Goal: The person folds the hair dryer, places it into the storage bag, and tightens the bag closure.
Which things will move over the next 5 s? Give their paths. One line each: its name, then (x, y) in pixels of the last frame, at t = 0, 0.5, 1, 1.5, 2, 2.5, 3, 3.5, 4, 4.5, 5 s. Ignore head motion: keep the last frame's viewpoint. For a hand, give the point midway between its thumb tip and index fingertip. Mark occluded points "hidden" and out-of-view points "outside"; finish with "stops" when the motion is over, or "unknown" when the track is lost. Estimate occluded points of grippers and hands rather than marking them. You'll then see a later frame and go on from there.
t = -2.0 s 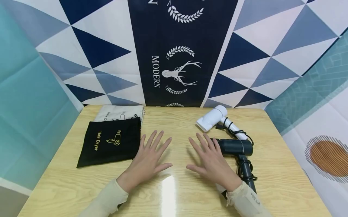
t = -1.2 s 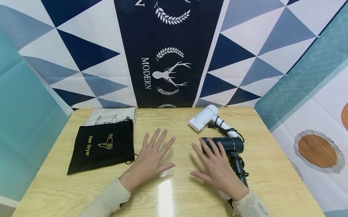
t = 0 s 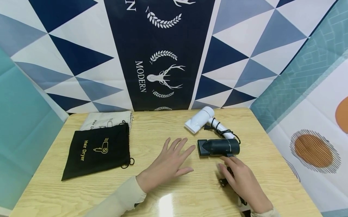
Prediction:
dark teal folding hair dryer: (223, 147) (223, 147) (223, 147) (224, 147) (223, 147) (220, 148) (218, 147) (215, 144) (213, 142) (201, 140) (186, 138)
left hand: (200, 157) (209, 154) (212, 149) (220, 145) (218, 146) (217, 146) (222, 146) (219, 144) (218, 139) (206, 137) (192, 134)
right hand: (225, 162) (232, 164) (237, 162) (238, 163) (237, 164) (235, 165) (237, 162) (238, 160) (237, 158) (227, 154) (214, 149)

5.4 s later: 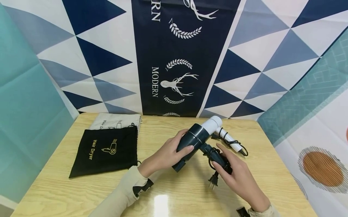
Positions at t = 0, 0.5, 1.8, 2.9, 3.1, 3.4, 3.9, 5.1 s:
dark teal folding hair dryer: (192, 142) (181, 139) (161, 142) (162, 142) (162, 141) (162, 141) (163, 140) (166, 141)
left hand: (197, 138) (187, 135) (168, 128) (168, 126) stops
right hand: (220, 153) (209, 148) (194, 142) (193, 145) (194, 144) (193, 144) stops

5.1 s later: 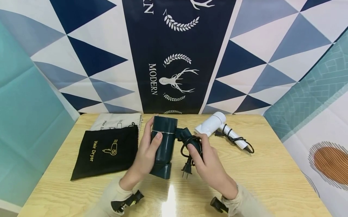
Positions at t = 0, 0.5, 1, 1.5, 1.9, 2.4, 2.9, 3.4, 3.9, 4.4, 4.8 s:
dark teal folding hair dryer: (164, 141) (163, 141) (162, 140) (168, 144) (165, 142) (167, 143) (167, 144) (168, 144) (169, 146) (169, 148) (171, 150)
left hand: (165, 124) (165, 124) (164, 123) (170, 127) (169, 127) (169, 127) (168, 128) (169, 129) (169, 130) (169, 130) (170, 133)

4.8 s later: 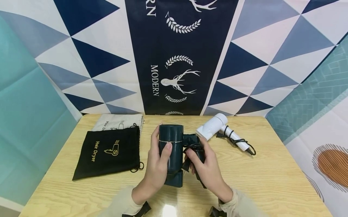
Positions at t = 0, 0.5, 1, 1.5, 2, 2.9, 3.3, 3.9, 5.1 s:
dark teal folding hair dryer: (172, 151) (176, 155) (176, 155) (176, 153) (170, 162) (169, 173) (173, 175) (175, 178) (180, 177)
left hand: (171, 134) (173, 139) (174, 139) (175, 137) (168, 146) (163, 157) (168, 162) (166, 166) (142, 138)
right hand: (194, 146) (197, 147) (197, 146) (197, 144) (186, 149) (195, 167) (199, 166) (200, 169) (205, 170)

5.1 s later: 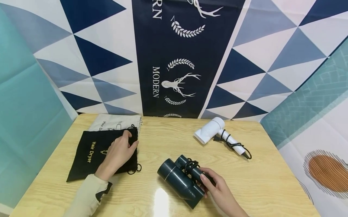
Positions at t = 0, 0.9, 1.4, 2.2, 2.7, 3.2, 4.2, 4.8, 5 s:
dark teal folding hair dryer: (179, 180) (176, 182) (175, 182) (171, 180) (168, 178) (165, 173) (147, 171) (143, 174) (143, 175)
black drawstring storage bag: (105, 153) (106, 152) (105, 152) (107, 153) (109, 154) (109, 155) (106, 160) (109, 163) (110, 163)
left hand: (141, 140) (137, 147) (134, 146) (128, 147) (127, 149) (128, 151) (134, 156) (140, 156) (141, 156)
right hand: (204, 173) (202, 174) (200, 173) (195, 169) (193, 166) (190, 162) (169, 157) (162, 158) (159, 157)

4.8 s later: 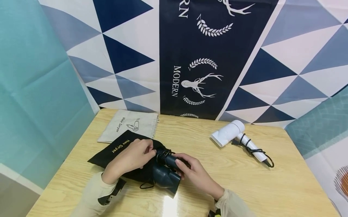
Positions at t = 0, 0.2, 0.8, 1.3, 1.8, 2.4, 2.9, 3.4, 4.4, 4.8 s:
black drawstring storage bag: (129, 159) (130, 160) (132, 159) (137, 161) (149, 166) (151, 172) (151, 173) (149, 177) stops
left hand: (158, 155) (159, 155) (164, 153) (170, 159) (179, 167) (178, 164) (179, 162) (185, 182) (187, 216) (183, 212)
right hand: (180, 158) (176, 157) (171, 157) (170, 155) (172, 164) (170, 162) (170, 160) unknown

